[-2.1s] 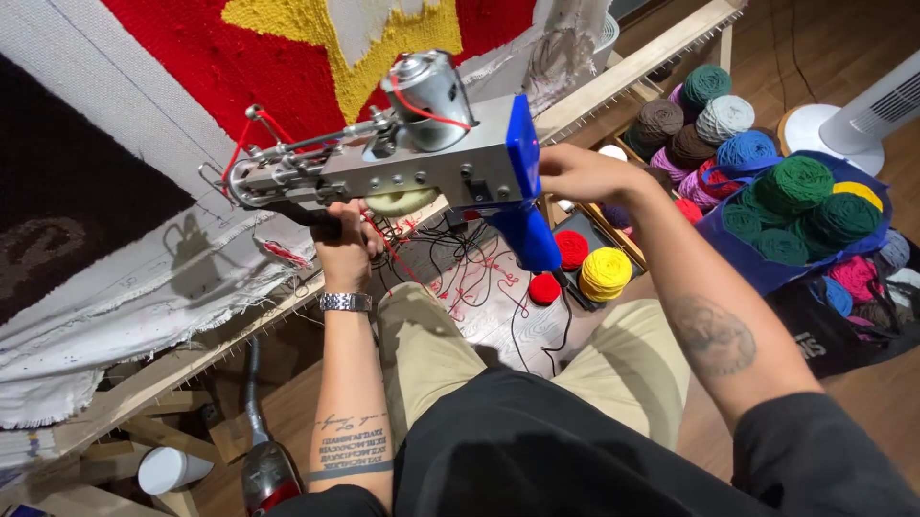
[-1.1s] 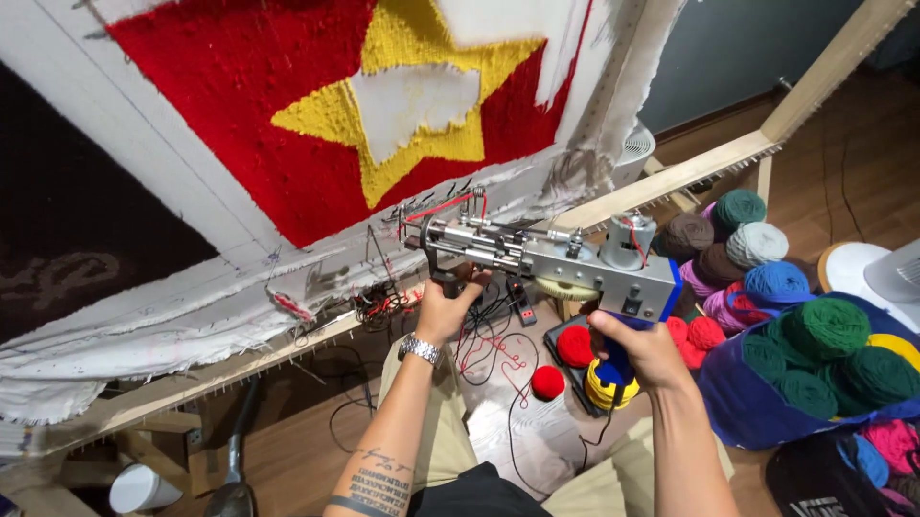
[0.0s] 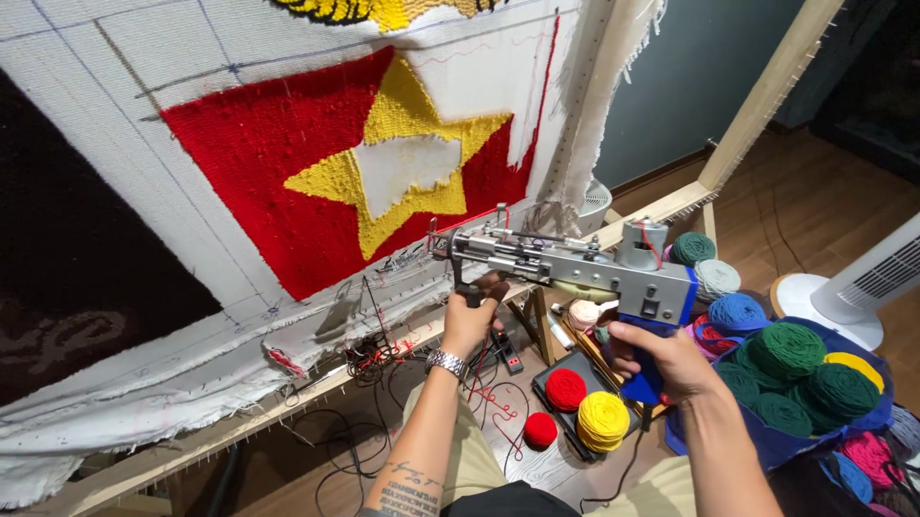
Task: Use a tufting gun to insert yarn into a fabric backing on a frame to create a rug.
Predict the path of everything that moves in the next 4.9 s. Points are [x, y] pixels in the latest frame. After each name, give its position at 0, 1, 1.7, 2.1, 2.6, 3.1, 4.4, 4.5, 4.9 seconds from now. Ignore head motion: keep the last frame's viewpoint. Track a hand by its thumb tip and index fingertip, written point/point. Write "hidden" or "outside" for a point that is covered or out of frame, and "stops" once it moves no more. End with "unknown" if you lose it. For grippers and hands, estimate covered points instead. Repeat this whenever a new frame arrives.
silver and blue tufting gun: [582, 270] [589, 122] [555, 81] [545, 85] [523, 77] [503, 87] [465, 84] [464, 83] [474, 76]
red yarn strand: [490, 352] [441, 216] [417, 195] [430, 197] [415, 185] [410, 185] [370, 145] stops
left hand: [504, 292]/[497, 282] [467, 144]/[474, 135] [454, 99]/[445, 127] [445, 106]/[396, 89] [430, 93]/[380, 75] [420, 82]/[378, 84] [362, 77]/[355, 115] [359, 72]/[355, 109] [366, 76]/[362, 105]
right hand: [612, 325]/[617, 333] [606, 201]/[612, 196] [562, 156]/[569, 157] [541, 153]/[547, 157] [516, 144]/[527, 157] [491, 149]/[505, 170] [451, 147]/[458, 172] [453, 145]/[460, 170] [457, 140]/[467, 163]

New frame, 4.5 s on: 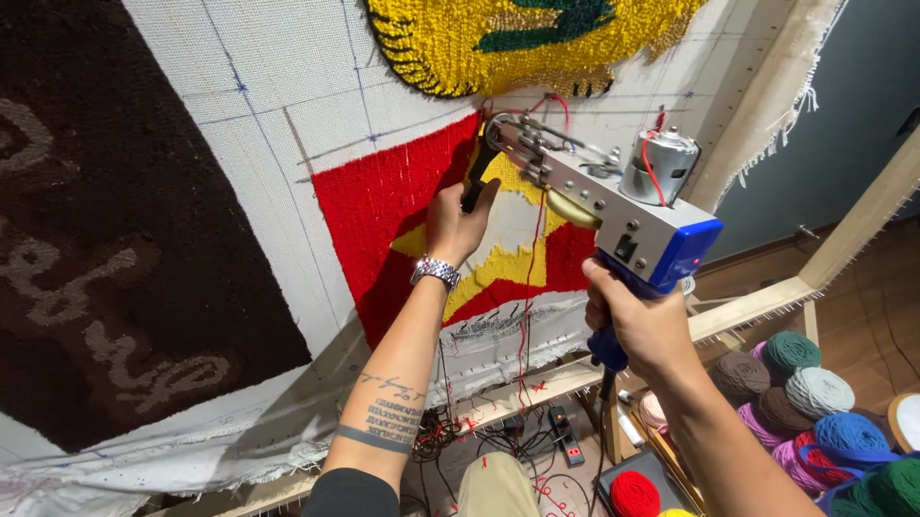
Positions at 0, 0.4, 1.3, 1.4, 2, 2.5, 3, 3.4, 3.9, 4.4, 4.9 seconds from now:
silver and blue tufting gun: [601, 204] [612, 199] [612, 197] [613, 197] [687, 195] [778, 220] [722, 223] [669, 198] [689, 207] [667, 204] [661, 207]
red yarn strand: [533, 266] [526, 264] [539, 258] [529, 258] [564, 281] [598, 309] [587, 308] [552, 305] [569, 294] [555, 288] [553, 290]
left hand: [495, 179]/[484, 208] [499, 182]/[490, 205] [509, 184]/[500, 208] [510, 184]/[501, 205] [571, 223]/[581, 224] [624, 253]/[618, 252] [605, 246]/[604, 246] [575, 223]/[565, 221] [477, 175]/[483, 125] stops
right hand: [593, 263]/[599, 287] [601, 261]/[610, 284] [611, 268]/[615, 285] [609, 268]/[613, 285] [707, 280]/[707, 278] [812, 324]/[773, 291] [754, 320]/[736, 301] [691, 287]/[675, 266] [701, 299]/[700, 293] [684, 296]/[665, 270] [676, 304]/[663, 272]

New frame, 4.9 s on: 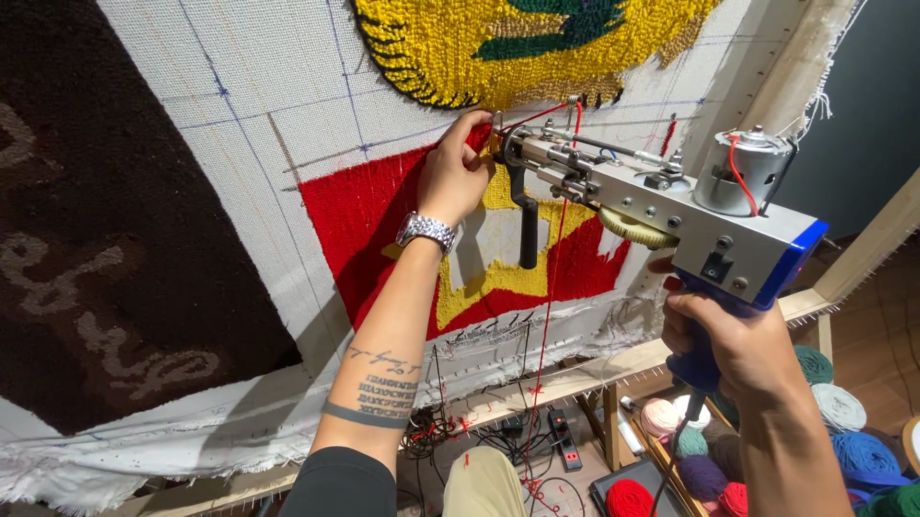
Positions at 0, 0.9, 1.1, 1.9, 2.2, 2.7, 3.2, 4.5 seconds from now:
silver and blue tufting gun: [661, 207] [646, 206] [636, 201] [608, 198] [607, 191] [620, 194] [697, 198] [717, 220]
red yarn strand: [551, 287] [544, 289] [545, 287] [541, 275] [540, 264] [546, 271] [563, 297] [575, 314]
left hand: [483, 168]/[488, 115] [476, 166]/[486, 114] [485, 163]/[479, 139] [490, 202]/[474, 223] [496, 194]/[483, 213] [498, 199]/[496, 202] [576, 228]/[586, 235] [601, 245]/[592, 251]
right hand: [673, 304]/[661, 272] [659, 297]/[648, 269] [648, 289]/[644, 271] [611, 285]/[617, 304] [610, 281]/[617, 301] [623, 279]/[625, 281] [720, 302]/[698, 278] [749, 333]/[726, 306]

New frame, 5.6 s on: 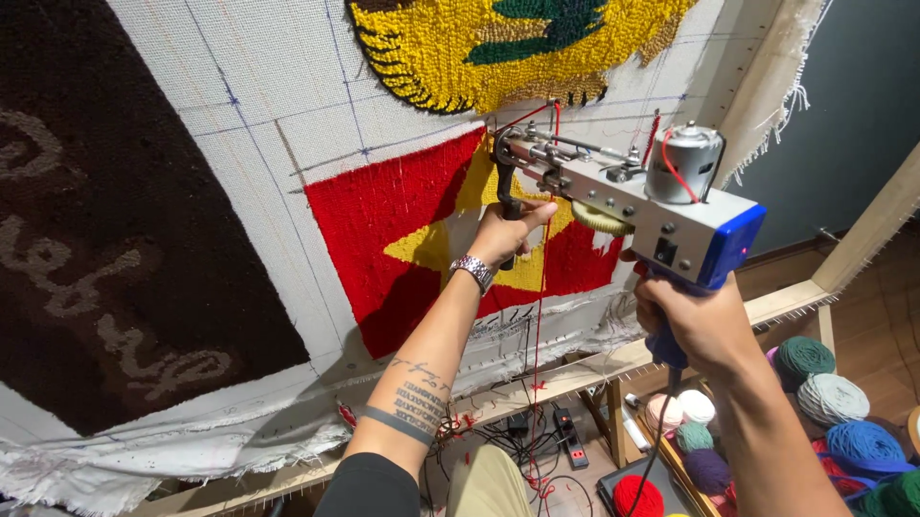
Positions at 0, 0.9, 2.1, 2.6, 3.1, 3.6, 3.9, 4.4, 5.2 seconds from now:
silver and blue tufting gun: [625, 201] [607, 189] [748, 224] [719, 231] [668, 202] [627, 192] [613, 190] [621, 180] [698, 202]
red yarn strand: [542, 280] [537, 271] [595, 309] [581, 320] [559, 305] [542, 280] [542, 273] [543, 264] [566, 295]
left hand: [552, 210]/[549, 216] [554, 189]/[541, 185] [617, 240]/[620, 243] [597, 261]/[596, 264] [571, 236]/[572, 242] [551, 211]/[552, 217] [549, 198]/[541, 200] [554, 189]/[543, 185] [585, 220]/[591, 226]
right hand: [646, 287]/[646, 284] [623, 267]/[626, 290] [789, 340]/[789, 306] [760, 339]/[756, 298] [700, 306]/[677, 275] [648, 278]/[644, 267] [628, 277]/[632, 282] [633, 268]/[635, 275] [730, 305]/[706, 272]

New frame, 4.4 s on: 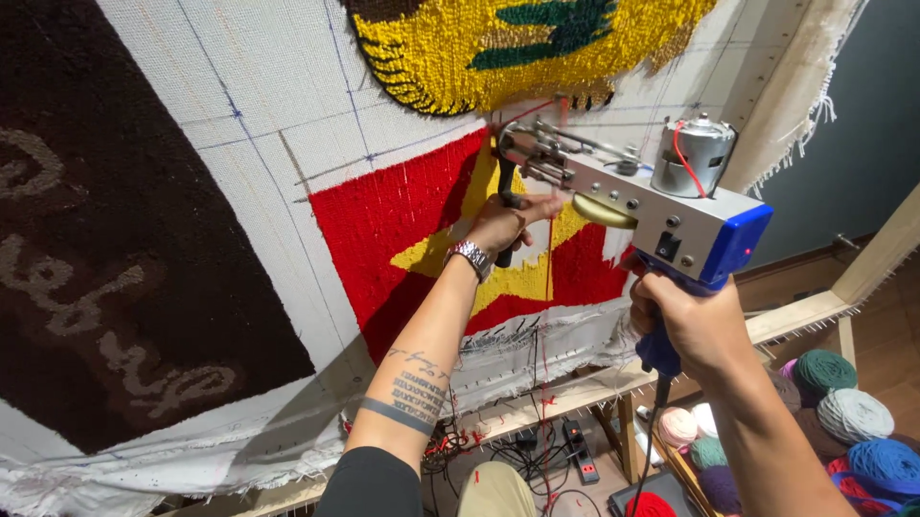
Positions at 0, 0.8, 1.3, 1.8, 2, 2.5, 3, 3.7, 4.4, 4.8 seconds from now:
silver and blue tufting gun: [628, 197] [709, 220] [762, 246] [705, 232] [688, 220] [634, 203] [614, 204] [627, 197] [745, 230] [751, 245]
red yarn strand: [549, 280] [572, 314] [594, 327] [577, 331] [571, 322] [546, 300] [546, 284] [558, 279] [599, 317] [606, 326]
left hand: [560, 204]/[549, 200] [591, 237]/[598, 243] [621, 257]/[619, 255] [595, 256]/[594, 263] [583, 250]/[584, 256] [558, 222]/[556, 232] [551, 208]/[543, 209] [552, 206]/[556, 205] [611, 249]/[614, 245] [612, 272]/[616, 262]
right hand: [641, 288]/[643, 296] [744, 329]/[719, 293] [801, 361]/[772, 332] [741, 340]/[722, 317] [721, 328]/[697, 299] [653, 299]/[652, 297] [625, 296]/[631, 307] [642, 291]/[640, 293] [786, 354]/[765, 288] [797, 376]/[768, 330]

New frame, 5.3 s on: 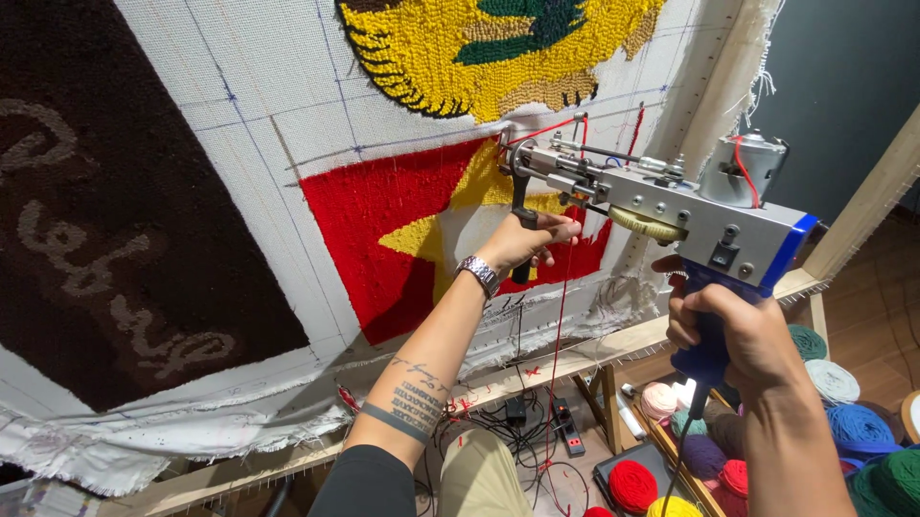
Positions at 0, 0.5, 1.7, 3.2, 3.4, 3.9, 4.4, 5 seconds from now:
silver and blue tufting gun: [664, 204] [673, 210] [608, 188] [595, 176] [612, 178] [702, 215] [706, 227] [657, 205]
red yarn strand: [565, 294] [564, 294] [539, 281] [527, 259] [557, 264] [571, 291] [590, 301] [566, 295]
left hand: [573, 227]/[574, 231] [573, 236]/[572, 240] [544, 208]/[540, 206] [534, 185]/[526, 186] [537, 190]/[543, 185] [589, 223]/[596, 229] [589, 238]/[597, 237] [568, 227]/[569, 230]
right hand: [690, 306]/[688, 294] [701, 310]/[692, 299] [623, 277]/[632, 276] [598, 262]/[604, 265] [625, 271]/[615, 248] [732, 323]/[715, 262] [734, 332]/[717, 267] [683, 305]/[680, 299]

